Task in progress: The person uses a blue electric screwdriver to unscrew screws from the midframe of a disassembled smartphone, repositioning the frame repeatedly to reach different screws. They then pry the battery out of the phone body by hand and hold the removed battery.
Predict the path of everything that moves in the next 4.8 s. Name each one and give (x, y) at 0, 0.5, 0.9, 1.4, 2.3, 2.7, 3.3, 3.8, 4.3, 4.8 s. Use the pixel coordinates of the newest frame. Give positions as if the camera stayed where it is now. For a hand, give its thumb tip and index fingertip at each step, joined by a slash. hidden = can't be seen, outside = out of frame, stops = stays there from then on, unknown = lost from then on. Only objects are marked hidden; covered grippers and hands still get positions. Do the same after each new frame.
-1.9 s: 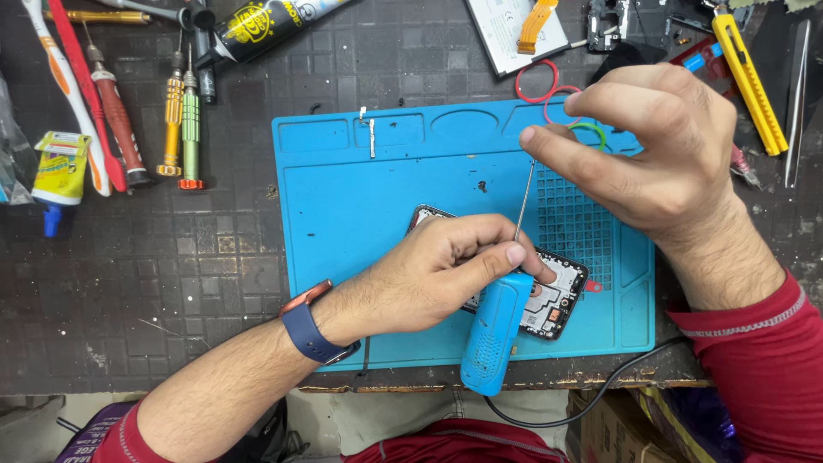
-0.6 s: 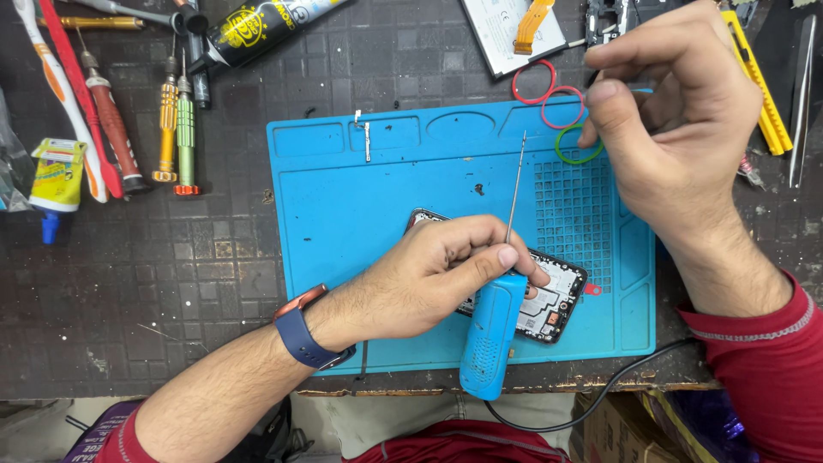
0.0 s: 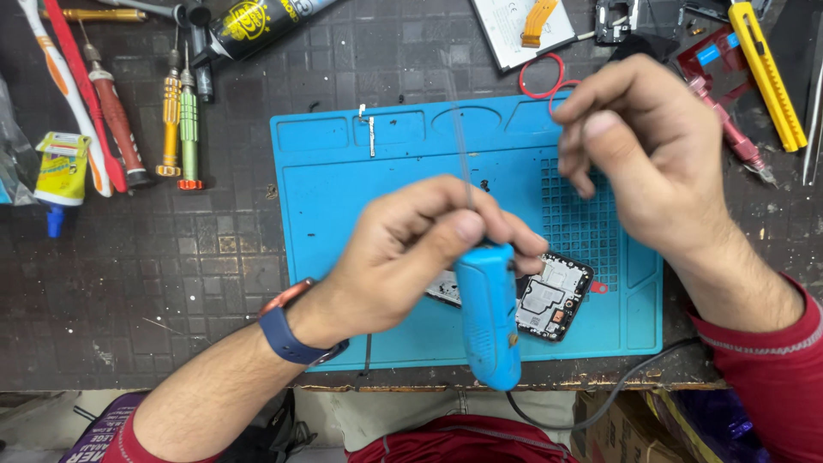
blue electric screwdriver: (487, 309) (431, 307) (468, 289) (462, 273) (473, 281) stops
smartphone midframe: (503, 274) (492, 269) (498, 183) (495, 181) (497, 179) stops
left hand: (472, 220)/(498, 242) (357, 213)/(394, 229) (463, 205)/(485, 215) (451, 188)/(446, 174) (501, 248)/(491, 230) (495, 246)/(489, 230) (494, 242)/(477, 234) (484, 236)/(470, 229) (497, 243)/(488, 228) (499, 245)/(488, 235)
right hand: (594, 117)/(574, 116) (499, 320)/(495, 210) (532, 232)/(520, 162) (502, 239)/(510, 216) (508, 233)/(523, 218) (508, 228)/(525, 217) (502, 230)/(519, 223) (505, 235)/(526, 223) (507, 227)/(526, 215) (504, 227)/(527, 220)

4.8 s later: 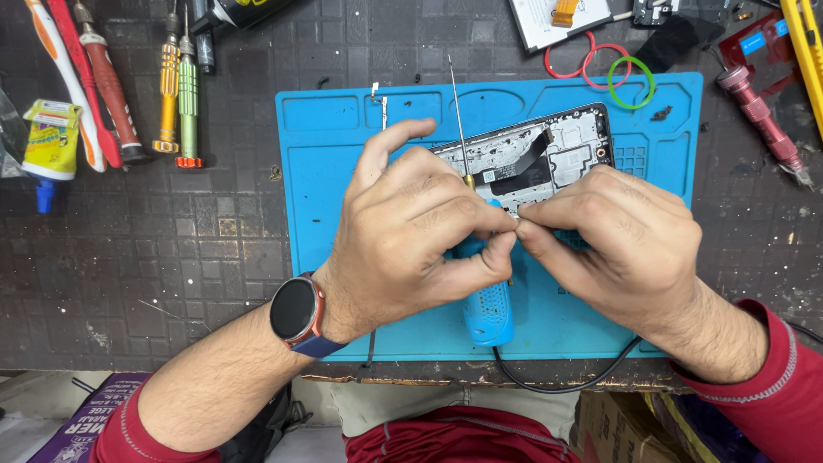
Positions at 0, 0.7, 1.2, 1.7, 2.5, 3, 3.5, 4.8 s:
left hand: (510, 238)/(500, 227) (506, 228)/(507, 217) (505, 226)/(506, 215) (504, 226)/(494, 226) (496, 226)/(484, 226) (505, 226)/(507, 219) (504, 226)/(500, 224) (508, 230)/(515, 215)
right hand: (514, 218)/(540, 213) (527, 208)/(554, 198) (522, 208)/(551, 202) (513, 211)/(548, 211) (511, 220)/(541, 214) (526, 209)/(550, 201) (519, 210)/(553, 207) (537, 204)/(563, 200)

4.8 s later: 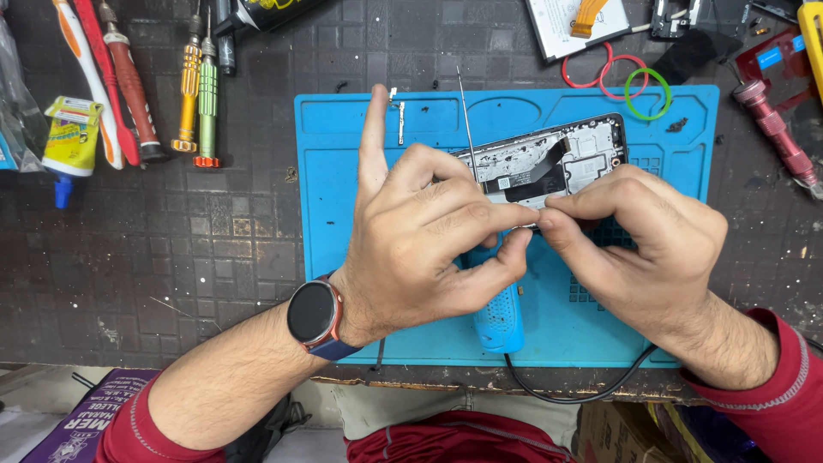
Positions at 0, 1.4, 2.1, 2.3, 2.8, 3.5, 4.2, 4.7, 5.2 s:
smartphone midframe: (535, 176) (535, 175) (536, 177) (527, 178) (516, 178) (515, 179) (504, 181) (519, 185) (519, 185)
left hand: (518, 236)/(526, 221) (522, 242)/(536, 222) (519, 240)/(562, 216) (509, 243)/(554, 216) (493, 240)/(528, 216) (495, 232)/(505, 222) (460, 176)/(464, 159) (451, 157)/(426, 72) (446, 159)/(463, 118)
right hand: (547, 211)/(574, 208) (562, 216)/(574, 220) (556, 214)/(571, 221) (549, 216)/(564, 223) (529, 216)/(542, 220) (530, 214)/(539, 218) (521, 215)/(533, 216) (484, 337)/(488, 284) (462, 335)/(524, 280)

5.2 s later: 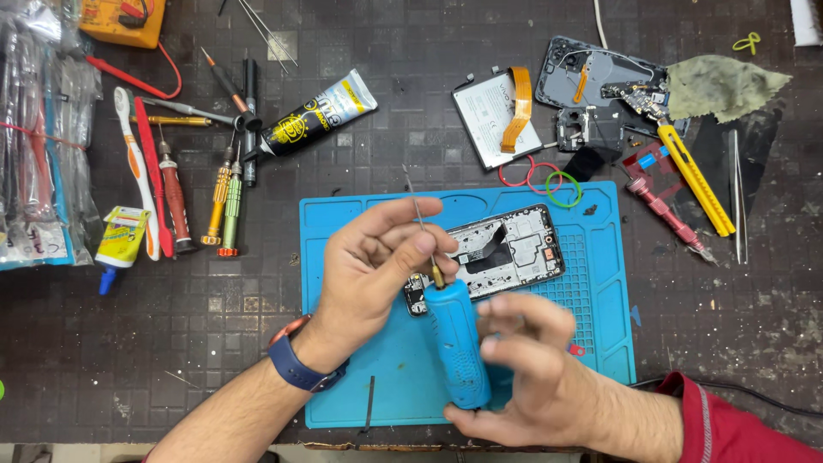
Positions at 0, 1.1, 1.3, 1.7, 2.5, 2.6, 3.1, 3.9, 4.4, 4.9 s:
blue electric screwdriver: (455, 342) (464, 336) (464, 339) (470, 330) (492, 312) (492, 313) (490, 313) (496, 293) (494, 302) (503, 293)
left hand: (423, 241)/(436, 208) (361, 194)/(401, 220) (360, 196)/(396, 227) (364, 190)/(403, 212) (390, 211)/(386, 178) (389, 212)/(385, 180) (360, 190)/(381, 177) (353, 188)/(365, 182) (335, 197)/(341, 208) (362, 224)/(390, 231)
right hand: (450, 403)/(494, 341) (482, 405)/(473, 291) (482, 406)/(470, 291) (485, 393)/(480, 283) (540, 369)/(481, 294) (538, 371)/(480, 298) (536, 377)/(483, 292) (516, 329)/(512, 259) (521, 349)/(511, 275) (514, 336)/(532, 260)

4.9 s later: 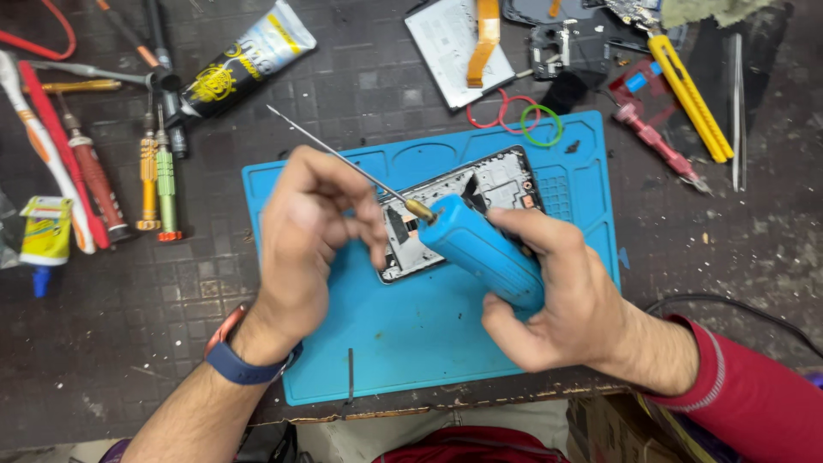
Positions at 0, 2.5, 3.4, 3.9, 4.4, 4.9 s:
blue electric screwdriver: (478, 251) (479, 304) (596, 334) (603, 337) (553, 350) (545, 340)
smartphone midframe: (457, 215) (457, 215) (457, 215) (449, 217) (462, 236) (470, 241)
left hand: (318, 189)/(354, 192) (442, 308)/(459, 260) (446, 275)/(412, 172) (440, 256)/(411, 199) (442, 263)/(433, 200) (455, 270)/(441, 210)
right hand: (498, 288)/(511, 209) (670, 315)/(734, 259) (570, 344)/(609, 291) (576, 346)/(610, 298) (539, 363)/(559, 311) (524, 346)/(549, 298)

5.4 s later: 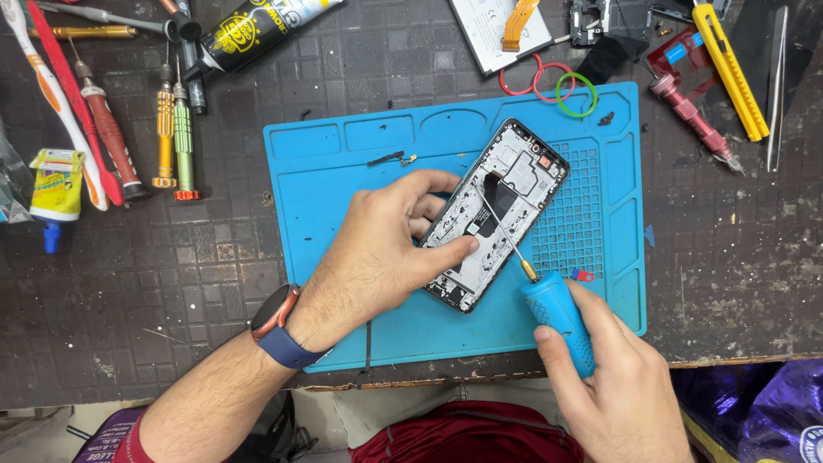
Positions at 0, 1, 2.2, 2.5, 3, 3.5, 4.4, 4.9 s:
blue electric screwdriver: (559, 322) (562, 318) (588, 298) (588, 299) (583, 294) (578, 293) (585, 264) (593, 258)
smartphone midframe: (490, 215) (492, 213) (453, 186) (454, 185) (450, 185) stops
left hand: (472, 244)/(459, 187) (471, 242)/(456, 196) (441, 164)/(497, 170) (440, 161)/(497, 171) (441, 162)/(497, 170) (437, 160)/(495, 168) (432, 159)/(496, 167) (431, 157)/(492, 157)
right hand: (544, 331)/(566, 283) (546, 327)/(568, 283) (565, 315)/(568, 251) (564, 315)/(565, 253) (559, 312)/(563, 253) (553, 307)/(562, 251) (562, 283)/(564, 222) (571, 271)/(571, 209)

